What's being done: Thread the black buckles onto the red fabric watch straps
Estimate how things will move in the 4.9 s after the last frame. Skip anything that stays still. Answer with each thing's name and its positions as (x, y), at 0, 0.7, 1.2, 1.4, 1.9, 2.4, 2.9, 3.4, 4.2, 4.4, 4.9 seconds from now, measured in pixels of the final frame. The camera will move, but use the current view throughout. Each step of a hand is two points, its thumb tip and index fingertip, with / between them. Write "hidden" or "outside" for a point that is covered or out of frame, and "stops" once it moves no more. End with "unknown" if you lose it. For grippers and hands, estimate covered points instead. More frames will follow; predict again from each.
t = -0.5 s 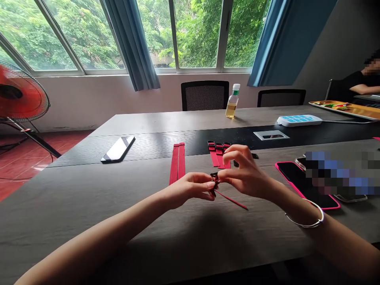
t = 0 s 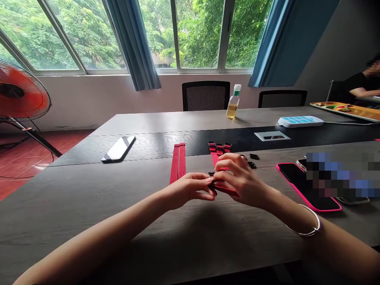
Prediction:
long red fabric strap: (223, 188) (217, 173) (228, 174) (226, 183) (213, 191) (190, 166) (190, 226) (206, 224) (215, 175) (224, 196) (201, 169)
black buckle: (212, 177) (211, 182) (214, 184) (211, 180) (210, 188) (229, 179) (247, 171) stops
black buckle: hidden hidden hidden (203, 184) (196, 169) (171, 149) (207, 197) (228, 191) (223, 174) (232, 169) (243, 164)
left hand: (216, 181)/(217, 187) (215, 180)/(212, 185) (214, 189)/(213, 191) (214, 192)/(211, 187) (204, 177)/(200, 168) (180, 156)/(177, 148) (218, 211)/(213, 193) (224, 193)/(220, 198) (213, 178)/(206, 185) (222, 194)/(215, 201) (168, 155)/(159, 172)
right hand: (215, 182)/(214, 181) (224, 173)/(227, 177) (239, 173)/(241, 177) (223, 191)/(216, 177) (230, 201)/(224, 184) (236, 191)/(224, 182) (213, 219)/(207, 184) (219, 188)/(213, 189) (234, 178)/(233, 181) (221, 214)/(216, 184) (240, 170)/(239, 173)

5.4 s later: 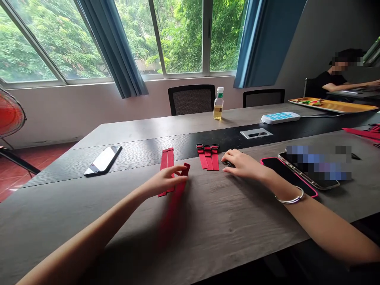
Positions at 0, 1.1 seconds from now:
short red strap with buckle: (202, 156) (199, 173)
right hand: (223, 170)/(220, 166) (203, 210)/(199, 203)

